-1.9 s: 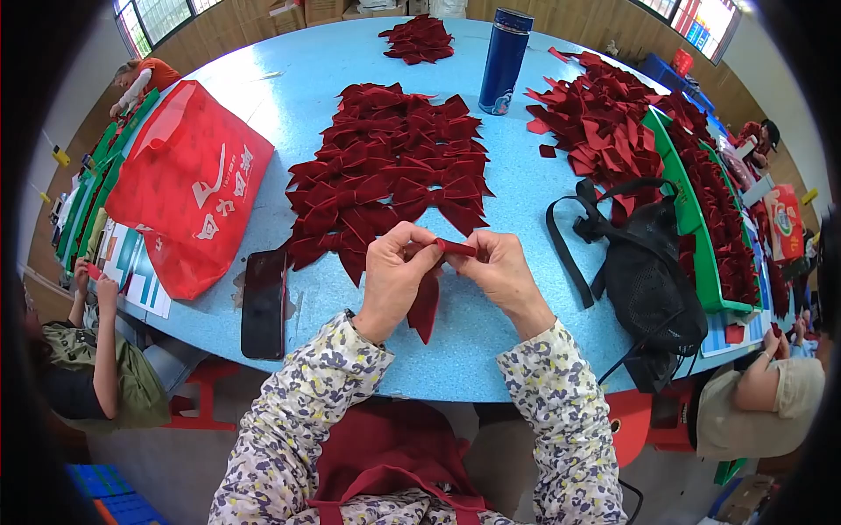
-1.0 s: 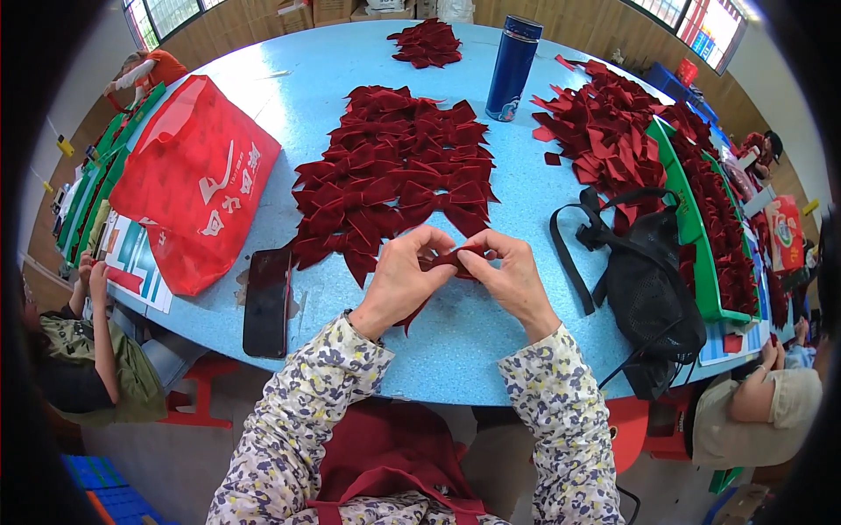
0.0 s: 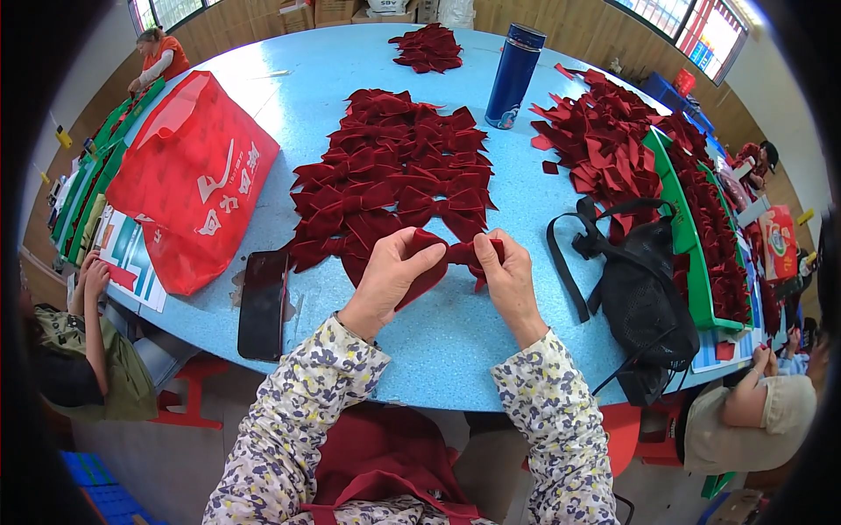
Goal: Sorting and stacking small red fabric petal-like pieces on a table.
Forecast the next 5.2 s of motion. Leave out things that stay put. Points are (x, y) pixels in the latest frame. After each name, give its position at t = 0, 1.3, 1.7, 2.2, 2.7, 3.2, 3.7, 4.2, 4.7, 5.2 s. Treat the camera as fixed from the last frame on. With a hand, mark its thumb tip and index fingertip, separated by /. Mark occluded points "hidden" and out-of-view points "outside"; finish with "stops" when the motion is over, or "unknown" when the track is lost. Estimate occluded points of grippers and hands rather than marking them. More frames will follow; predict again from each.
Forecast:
left hand: (440, 249)/(440, 246) (439, 251)/(433, 262) (442, 245)/(438, 255) (451, 272)/(446, 259) (452, 270)/(449, 264) (447, 267)/(441, 259) (446, 265)/(441, 260) (446, 267)/(440, 265) (443, 269)/(440, 260) (440, 251)/(441, 231)

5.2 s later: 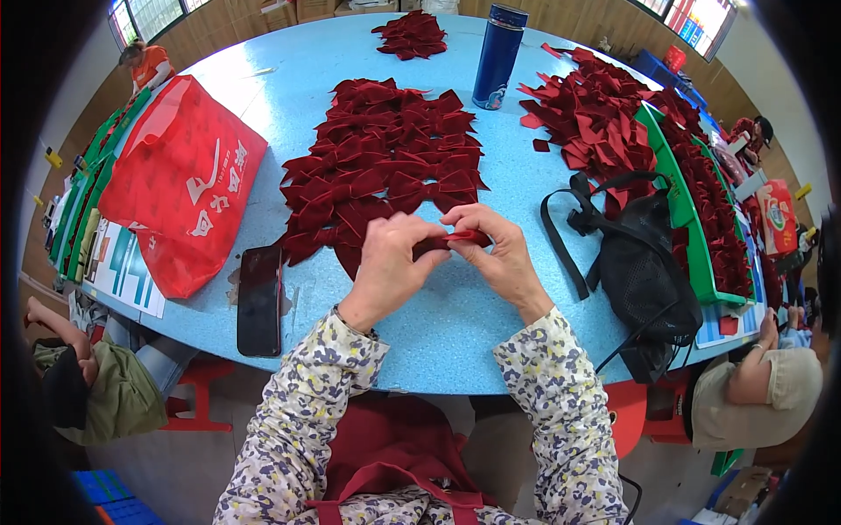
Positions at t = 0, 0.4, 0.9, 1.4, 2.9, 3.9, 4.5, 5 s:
dark red velvet ribbon bow: (440, 241) (428, 230) (441, 230) (440, 236) (440, 240) (441, 239) (442, 251) (436, 258)
left hand: (435, 236)/(435, 215) (438, 241)/(439, 219) (430, 228)/(432, 223) (435, 231)/(431, 232) (433, 235)/(437, 230) (435, 233)/(442, 229) (449, 258)/(458, 244) (442, 263)/(449, 251)
right hand: (457, 233)/(457, 234) (485, 215)/(474, 237) (460, 230)/(449, 229) (446, 244)/(446, 235) (449, 248)/(449, 232) (453, 244)/(453, 235) (455, 257)/(456, 248) (475, 248)/(475, 244)

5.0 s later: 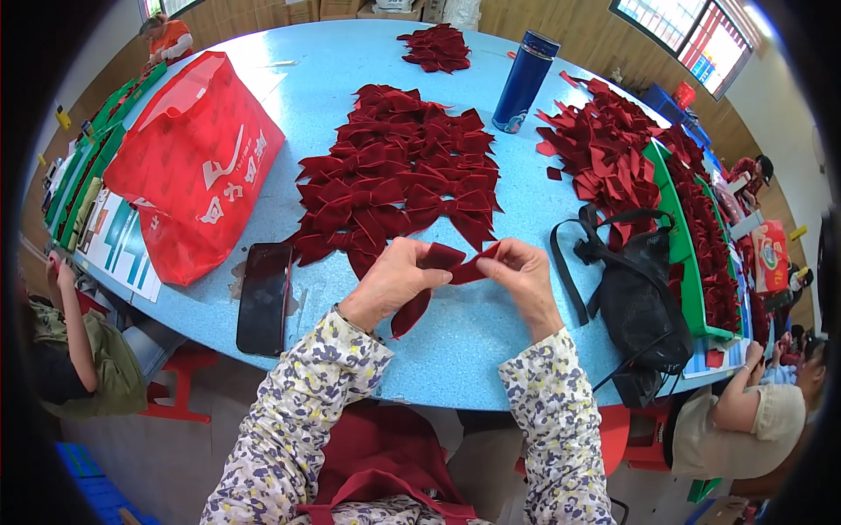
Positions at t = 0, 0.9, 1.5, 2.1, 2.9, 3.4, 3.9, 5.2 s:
dark red velvet ribbon bow: (444, 272) (457, 252) (455, 259) (462, 269) (465, 273) (470, 256) (474, 257) (462, 259)
left hand: (451, 278)/(458, 267) (447, 270)/(443, 243) (451, 262)/(450, 243) (455, 265)/(461, 254) (453, 257)/(457, 255) (448, 248)/(451, 244) (452, 252)/(451, 248) (460, 257)/(462, 249)
right hand: (482, 265)/(483, 262) (478, 251)/(474, 247) (464, 260)/(467, 245) (473, 252)/(472, 246) (482, 243)/(477, 243) (478, 245)/(471, 243) (475, 245)/(468, 244) (466, 261)/(467, 251)

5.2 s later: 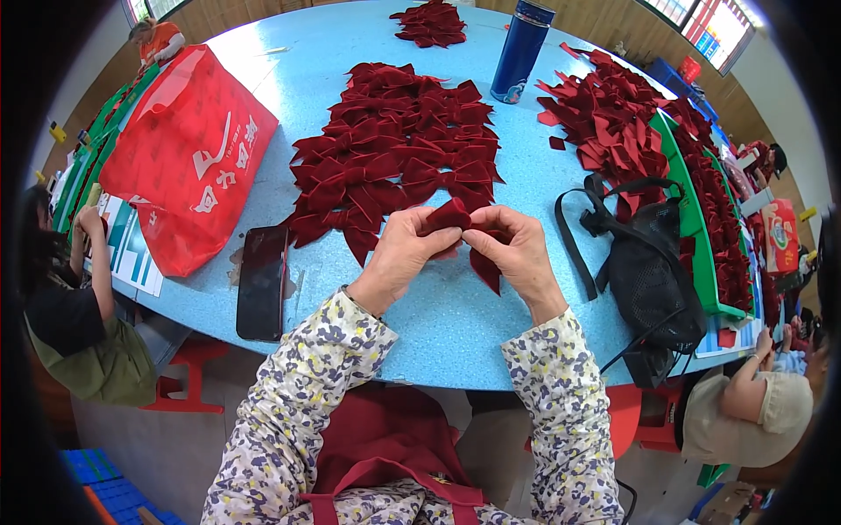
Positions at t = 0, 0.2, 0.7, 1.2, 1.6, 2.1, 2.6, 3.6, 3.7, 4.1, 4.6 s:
right hand: (467, 235)/(468, 224) (463, 231)/(468, 220) (464, 224)/(468, 215) (473, 227)/(475, 218) (477, 226)/(483, 219) (478, 231)/(483, 222) (496, 221)/(497, 215) (484, 225)/(487, 220) (484, 224)/(485, 220) (481, 226)/(481, 221) (475, 223)/(476, 225)

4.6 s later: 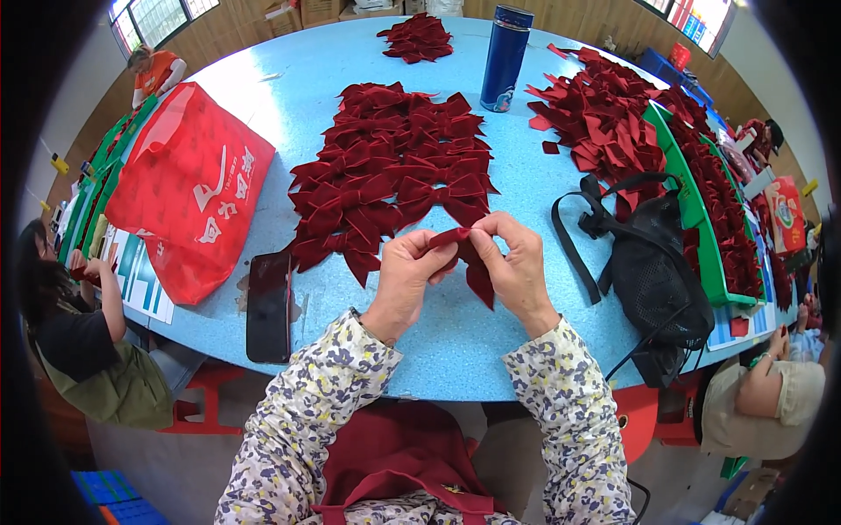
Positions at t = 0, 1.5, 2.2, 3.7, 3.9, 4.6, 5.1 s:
dark red velvet ribbon bow: (464, 247) (465, 244) (455, 238) (451, 239) (456, 240) (466, 243) (445, 234)
left hand: (452, 241)/(454, 247) (448, 245)/(447, 243) (446, 240)/(437, 232) (448, 239)/(440, 242) (450, 238)/(443, 236) (405, 209)/(394, 202) (399, 216)/(387, 203)
right hand: (470, 238)/(472, 240) (477, 231)/(471, 230) (466, 238)/(461, 237) (461, 242)/(460, 238) (462, 246)/(463, 239) (472, 235)/(477, 227) (473, 222)/(475, 203)

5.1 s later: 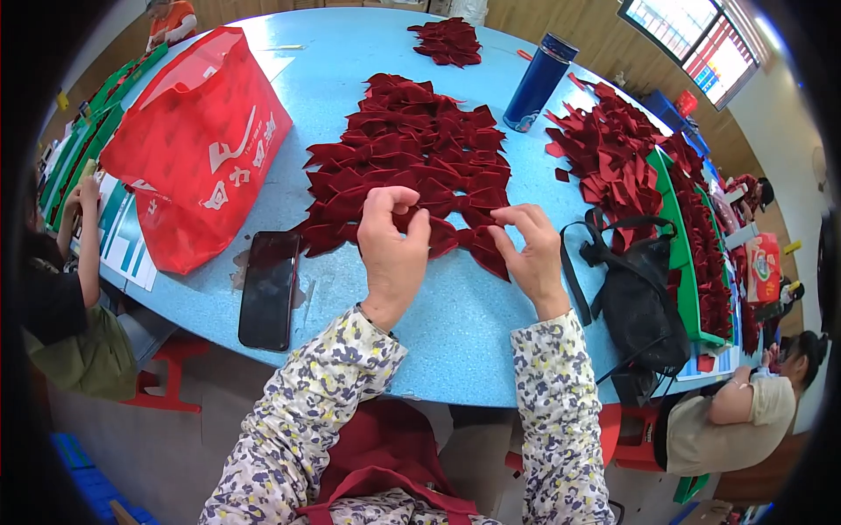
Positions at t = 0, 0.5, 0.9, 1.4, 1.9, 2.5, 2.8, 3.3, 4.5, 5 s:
left hand: (423, 214)/(414, 199) (442, 255)/(442, 250) (444, 270)/(452, 237) (464, 283)/(457, 243) (466, 282)/(456, 269) (451, 236)/(442, 198) (460, 247)/(454, 214) (462, 252)/(460, 232) (458, 238)/(457, 230) (464, 246)/(468, 229)
right hand: (490, 232)/(495, 214) (473, 247)/(474, 234) (475, 245)/(476, 236) (482, 243)/(479, 228) (500, 233)/(503, 224) (482, 242)/(485, 235) (489, 240)/(490, 235) (484, 249)/(485, 232) (474, 241)/(477, 218) (477, 240)/(468, 235)

